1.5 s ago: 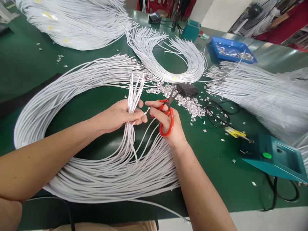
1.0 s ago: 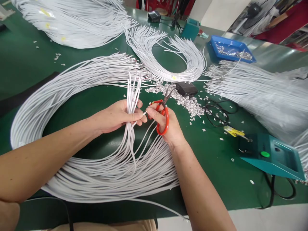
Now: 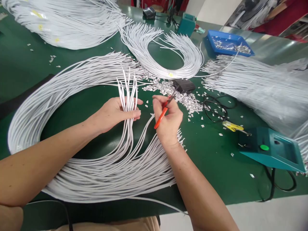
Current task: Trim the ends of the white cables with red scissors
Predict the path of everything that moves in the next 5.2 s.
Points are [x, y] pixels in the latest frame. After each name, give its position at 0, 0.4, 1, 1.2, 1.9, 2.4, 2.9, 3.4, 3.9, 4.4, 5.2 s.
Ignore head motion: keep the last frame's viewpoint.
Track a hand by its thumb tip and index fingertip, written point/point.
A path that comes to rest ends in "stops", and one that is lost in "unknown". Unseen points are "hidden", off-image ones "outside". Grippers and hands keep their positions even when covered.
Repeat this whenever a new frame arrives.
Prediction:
red-handled scissors: [164, 110] [154, 111] [159, 109] [157, 109] [146, 115] [146, 115] [162, 109] [156, 112] [164, 109] [153, 112] [148, 115]
small bunch of white cables: [128, 110] [122, 106] [126, 109] [125, 109] [122, 108] [123, 107] [126, 110] [121, 107] [128, 110] [130, 113] [124, 109]
left hand: [141, 113]/[142, 104] [138, 102]/[131, 101] [142, 114]/[131, 109] [142, 111]/[134, 107] [139, 110]/[133, 105] [138, 107]/[131, 104] [141, 111]/[133, 109] [140, 109]/[130, 103] [141, 113]/[141, 106] [144, 120]/[142, 101] [140, 108]/[139, 106]
right hand: [156, 101]/[154, 99] [138, 106]/[141, 115] [143, 103]/[146, 113] [142, 104]/[142, 109] [144, 113]/[151, 121] [145, 114]/[149, 121] [144, 106]/[143, 106] [138, 107]/[142, 115] [152, 100]/[152, 101] [138, 107]/[140, 109] [141, 112]/[145, 117]

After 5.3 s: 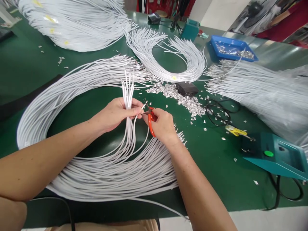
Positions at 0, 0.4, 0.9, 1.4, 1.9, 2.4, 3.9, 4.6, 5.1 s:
red-handled scissors: [151, 117] [150, 117] [160, 114] [163, 112] [165, 112] [160, 115] [150, 116] [150, 117] [163, 112]
small bunch of white cables: [128, 110] [128, 110] [128, 110] [130, 112] [130, 111] [135, 113] [126, 109] [127, 109] [131, 112]
left hand: [144, 110]/[143, 110] [143, 110]/[142, 109] [144, 108]/[143, 110] [146, 113]/[144, 115] [145, 114]/[139, 107] [145, 116]/[145, 109] [143, 110]/[134, 105] [141, 111]/[132, 107] [144, 113]/[134, 111]
right hand: [144, 115]/[148, 121] [147, 114]/[154, 123] [150, 108]/[151, 113] [147, 107]/[148, 109] [151, 102]/[149, 109] [150, 105]/[150, 107] [144, 115]/[149, 121] [145, 116]/[151, 123] [147, 109]/[145, 106]

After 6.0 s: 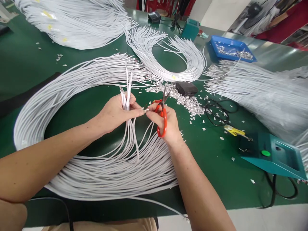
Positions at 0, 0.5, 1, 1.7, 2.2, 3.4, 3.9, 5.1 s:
red-handled scissors: [162, 113] [164, 111] [154, 114] [163, 111] [152, 115] [150, 116] [163, 111] [162, 112]
small bunch of white cables: [127, 110] [132, 110] [134, 112] [129, 109] [126, 108] [127, 107] [129, 110] [129, 110]
left hand: [143, 111]/[130, 105] [144, 111]/[144, 108] [145, 117]/[145, 105] [145, 111]/[133, 105] [143, 109]/[133, 102] [141, 107]/[132, 105] [144, 111]/[135, 108] [144, 113]/[136, 107]
right hand: [145, 113]/[147, 114] [152, 103]/[151, 104] [140, 109]/[144, 113] [148, 102]/[147, 110] [146, 112]/[150, 117] [147, 114]/[153, 123] [149, 106]/[146, 105] [145, 109]/[145, 108]

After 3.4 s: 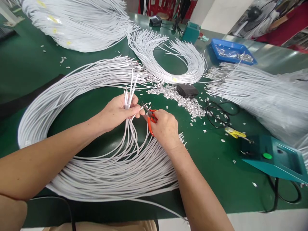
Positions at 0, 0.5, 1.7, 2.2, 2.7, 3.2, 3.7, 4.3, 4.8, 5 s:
red-handled scissors: [151, 117] [164, 112] [163, 114] [163, 114] [165, 113] [167, 113] [158, 115] [160, 113] [150, 118] [149, 118]
left hand: [142, 109]/[134, 106] [145, 113]/[136, 110] [145, 114]/[138, 108] [146, 116]/[137, 111] [145, 115]/[134, 107] [146, 116]/[144, 107] [145, 106]/[142, 105] [144, 114]/[137, 107] [143, 114]/[133, 106] [144, 115]/[133, 105]
right hand: [148, 116]/[153, 124] [150, 107]/[147, 107] [146, 110]/[146, 110] [147, 109]/[146, 108] [153, 104]/[152, 112] [158, 103]/[155, 106] [145, 111]/[144, 112] [146, 106]/[147, 110] [145, 115]/[152, 124] [146, 116]/[150, 123]

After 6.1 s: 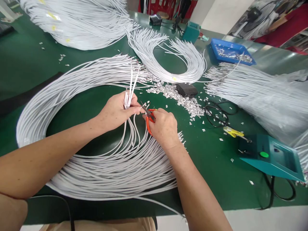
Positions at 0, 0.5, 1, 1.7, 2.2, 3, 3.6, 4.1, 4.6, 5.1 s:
red-handled scissors: [149, 116] [163, 113] [157, 115] [158, 115] [163, 111] [151, 116] [150, 116] [165, 112] [160, 112] [157, 114]
small bunch of white cables: [127, 108] [130, 110] [128, 109] [133, 111] [131, 112] [126, 109] [126, 108] [130, 110] stops
left hand: [141, 110]/[134, 106] [146, 113]/[136, 109] [145, 113]/[133, 105] [144, 115]/[143, 107] [146, 116]/[139, 109] [143, 112]/[136, 105] [141, 109]/[133, 105] [146, 111]/[135, 109] [145, 113]/[132, 108] [146, 113]/[137, 109]
right hand: [146, 115]/[151, 121] [148, 109]/[143, 107] [141, 110]/[147, 116] [151, 106]/[151, 111] [147, 104]/[146, 107] [149, 115]/[152, 120] [149, 115]/[152, 121] [149, 108]/[146, 108] [148, 108]/[148, 110] [146, 105]/[146, 109]

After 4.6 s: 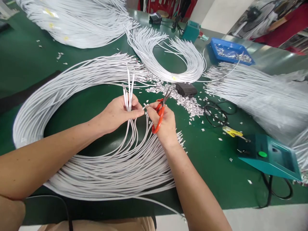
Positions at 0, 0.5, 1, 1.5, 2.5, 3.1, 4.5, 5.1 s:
red-handled scissors: [160, 112] [157, 113] [158, 112] [154, 114] [149, 117] [148, 116] [153, 118] [175, 110]
left hand: [144, 112]/[131, 107] [145, 113]/[137, 108] [147, 118]/[146, 107] [141, 103]/[127, 101] [143, 111]/[133, 105] [143, 112]/[131, 105] [142, 112]/[130, 105] [144, 109]/[144, 104]
right hand: [147, 108]/[147, 110] [145, 105]/[145, 109] [145, 105]/[146, 110] [138, 109]/[140, 114] [147, 116]/[152, 123] [144, 114]/[151, 124] [137, 110]/[144, 118] [167, 100]/[165, 98]

